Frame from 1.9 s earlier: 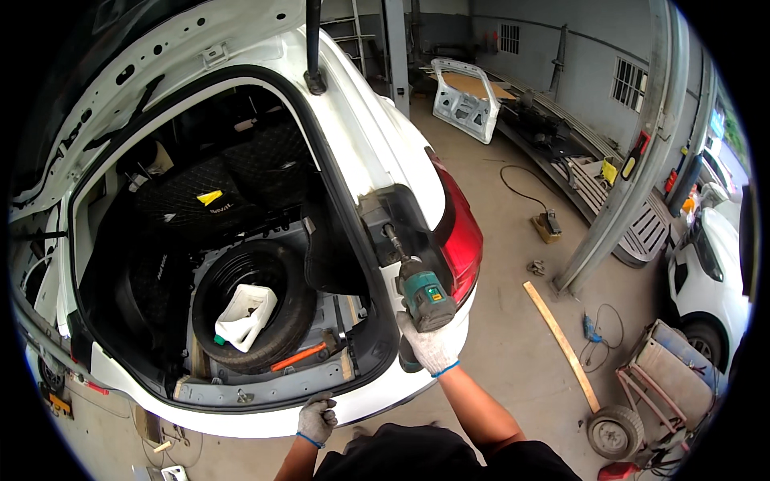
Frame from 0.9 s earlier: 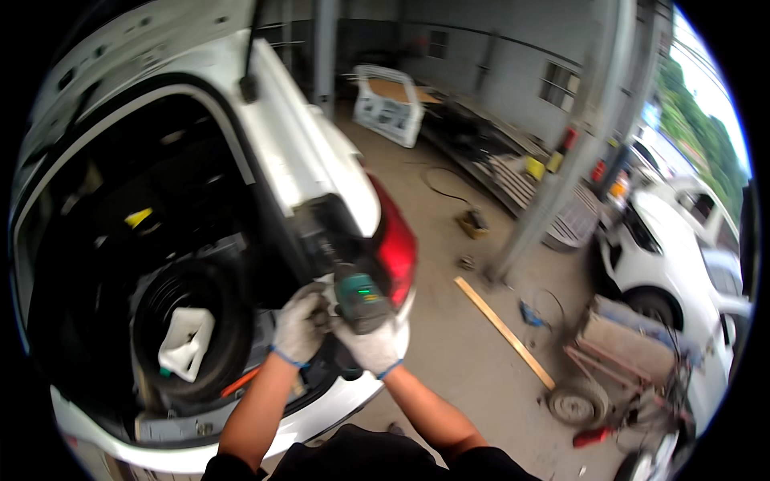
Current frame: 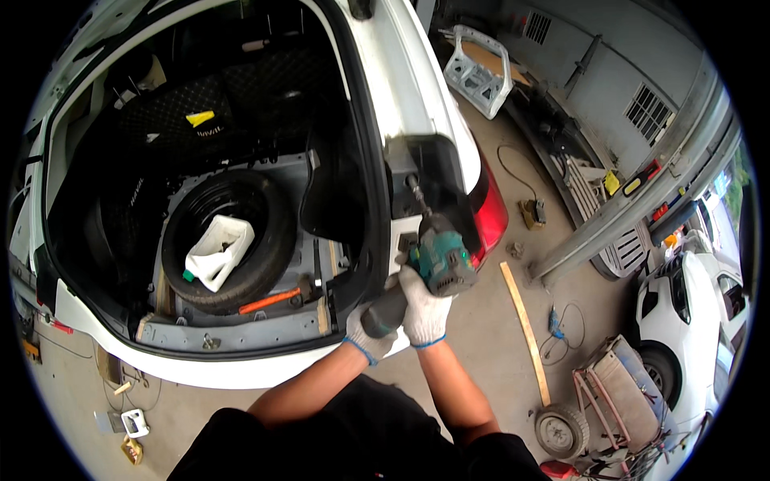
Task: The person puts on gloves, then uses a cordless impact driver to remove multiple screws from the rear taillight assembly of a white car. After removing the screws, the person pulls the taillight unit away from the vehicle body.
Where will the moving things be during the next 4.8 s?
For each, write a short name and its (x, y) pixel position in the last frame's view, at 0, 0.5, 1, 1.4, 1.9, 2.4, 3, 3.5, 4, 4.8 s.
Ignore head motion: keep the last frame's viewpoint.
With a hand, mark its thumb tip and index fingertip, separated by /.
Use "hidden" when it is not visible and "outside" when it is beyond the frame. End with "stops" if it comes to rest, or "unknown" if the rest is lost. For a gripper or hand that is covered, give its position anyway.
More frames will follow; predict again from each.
teal cordless impact driver: (440, 257) (431, 261) (439, 264) (447, 302) (438, 300) (434, 281) (437, 282) (454, 327) (405, 362) (345, 366)
left hand: (371, 304)/(386, 296) (372, 300)/(388, 296) (372, 263)/(382, 262) (387, 212)/(417, 226) (370, 256)/(385, 258) (394, 257)/(401, 254) (401, 225)/(420, 230) (398, 236)/(410, 239) (232, 254)/(243, 257) (244, 273)/(264, 274)
right hand: (402, 273)/(414, 251) (400, 275)/(412, 257) (407, 279)/(417, 258) (413, 324)/(422, 299) (407, 321)/(417, 299) (403, 295)/(410, 280) (408, 301)/(416, 286) (423, 349)/(428, 329) (385, 384)/(389, 362) (324, 386)/(324, 368)

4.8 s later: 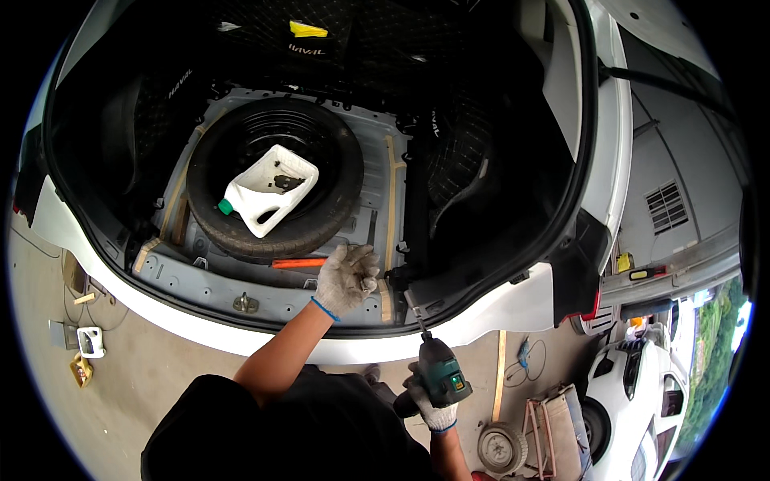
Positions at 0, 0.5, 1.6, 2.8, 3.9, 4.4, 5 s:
teal cordless impact driver: (442, 372) (447, 380) (481, 390) (508, 328) (502, 331) (501, 331) (512, 346)
left hand: (344, 244)/(368, 253) (433, 300)/(442, 316) (472, 320)/(476, 341) (499, 289)/(496, 298) (454, 335)/(449, 360) (452, 336)/(449, 355) (501, 288)/(502, 296)
right hand: (413, 387)/(417, 369) (423, 395)/(435, 378) (466, 405)/(477, 383) (502, 337)/(498, 328) (505, 336)/(500, 331) (502, 337)/(498, 330) (497, 352)/(500, 339)

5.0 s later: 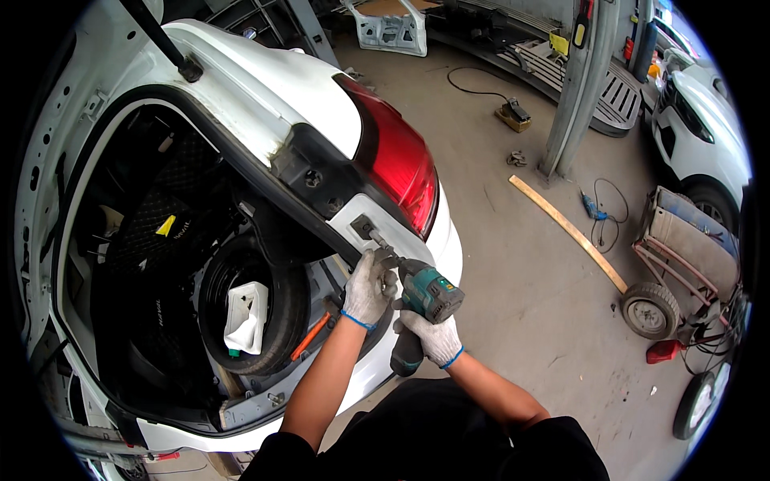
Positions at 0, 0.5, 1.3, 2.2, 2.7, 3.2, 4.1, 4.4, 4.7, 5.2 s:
teal cordless impact driver: (427, 291) (426, 288) (427, 283) (436, 276) (447, 282) (361, 327) (273, 348) (296, 352) (304, 354) (322, 364)
left hand: (367, 252)/(388, 251) (371, 240)/(385, 239) (379, 235)/(394, 240) (368, 212)/(392, 224) (368, 225)/(395, 241) (301, 315)/(321, 310) (239, 323)/(247, 319) (235, 318)/(243, 312) (251, 312)/(265, 312) (283, 346)/(294, 339)
right hand: (403, 317)/(404, 298) (405, 313)/(406, 292) (405, 303)/(399, 300) (423, 290)/(411, 291) (432, 305)/(426, 292) (360, 353)/(359, 341) (274, 370)/(280, 360) (294, 372)/(301, 365) (301, 374)/(308, 364) (321, 388)/(319, 371)

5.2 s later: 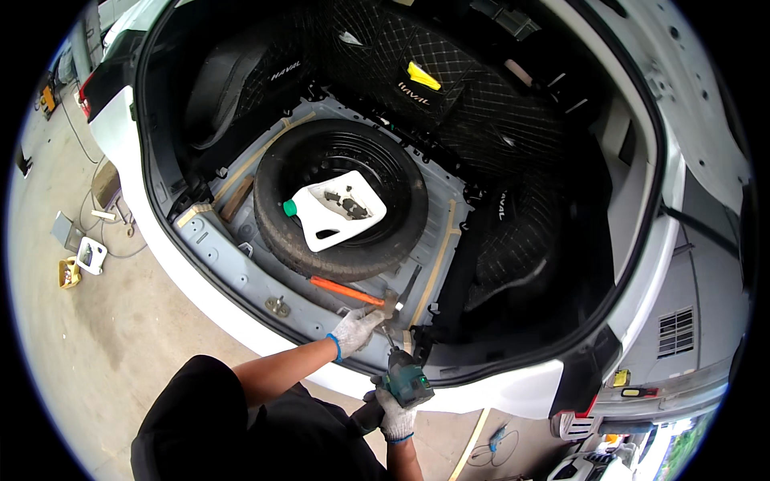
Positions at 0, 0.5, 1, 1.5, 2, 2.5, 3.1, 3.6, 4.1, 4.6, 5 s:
teal cordless impact driver: (407, 379) (485, 466) (348, 444) (154, 315) (120, 181) (133, 153) (132, 156) (118, 149) (118, 149) (119, 121) (122, 126)
left hand: (380, 314)/(388, 318) (357, 406)/(364, 416) (304, 424)/(312, 426) (162, 334)/(169, 355) (109, 200)/(117, 227) (119, 168)/(122, 190) (123, 178)/(130, 193) (144, 101)/(151, 105) (148, 94)/(157, 98) (142, 88)/(149, 91) (145, 90)/(149, 96)
right hand: (379, 390)/(388, 374) (455, 469)/(465, 449) (300, 464)/(310, 446) (125, 335)/(140, 304) (99, 197)/(122, 168) (112, 156)/(134, 139) (106, 153)/(128, 134) (103, 160)/(125, 134) (105, 155)/(122, 135) (100, 129)/(120, 102) (102, 131)/(128, 112)

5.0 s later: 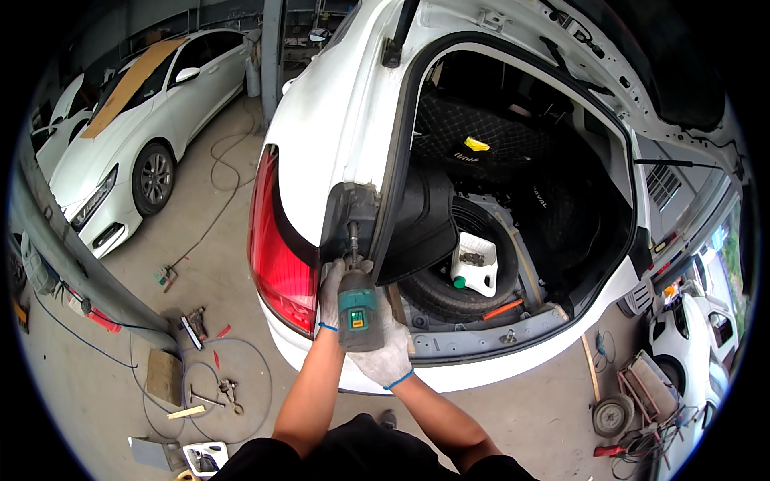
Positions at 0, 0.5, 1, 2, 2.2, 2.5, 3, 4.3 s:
teal cordless impact driver: (359, 310) (352, 312) (364, 340) (352, 332) (355, 336) (358, 339) (375, 358) (367, 309)
left hand: (337, 259)/(357, 262) (335, 260)/(354, 263) (336, 268)/(356, 269) (335, 264)/(355, 262) (338, 264)/(357, 263) (337, 265)/(359, 262) (342, 260)/(361, 264) (344, 244)/(363, 243)
right hand: (338, 333)/(364, 291) (340, 335)/(373, 289) (350, 360)/(373, 318) (348, 351)/(375, 308) (348, 353)/(374, 310) (351, 360)/(379, 315) (362, 380)/(390, 332) (372, 316)/(370, 293)

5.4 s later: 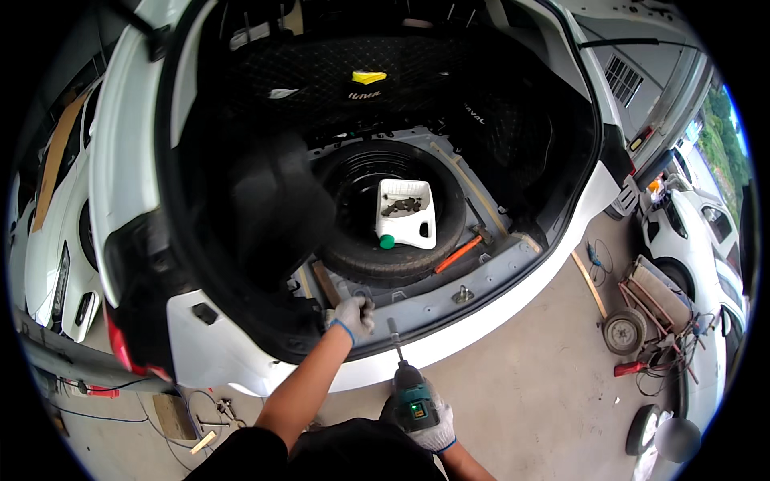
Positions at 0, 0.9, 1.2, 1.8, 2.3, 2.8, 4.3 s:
teal cordless impact driver: (413, 398) (419, 353) (373, 373) (291, 379) (277, 375) stops
left hand: (367, 298)/(365, 300) (368, 292)/(381, 295) (312, 346)/(330, 351) (300, 389)/(311, 399) (289, 383)/(305, 399) (290, 379)/(301, 389) (293, 381)/(303, 387)
right hand: (394, 415)/(414, 378) (415, 374)/(412, 338) (349, 387)/(339, 367) (270, 407)/(276, 374) (256, 400)/(263, 370) (248, 396)/(258, 361) (250, 401)/(255, 364)

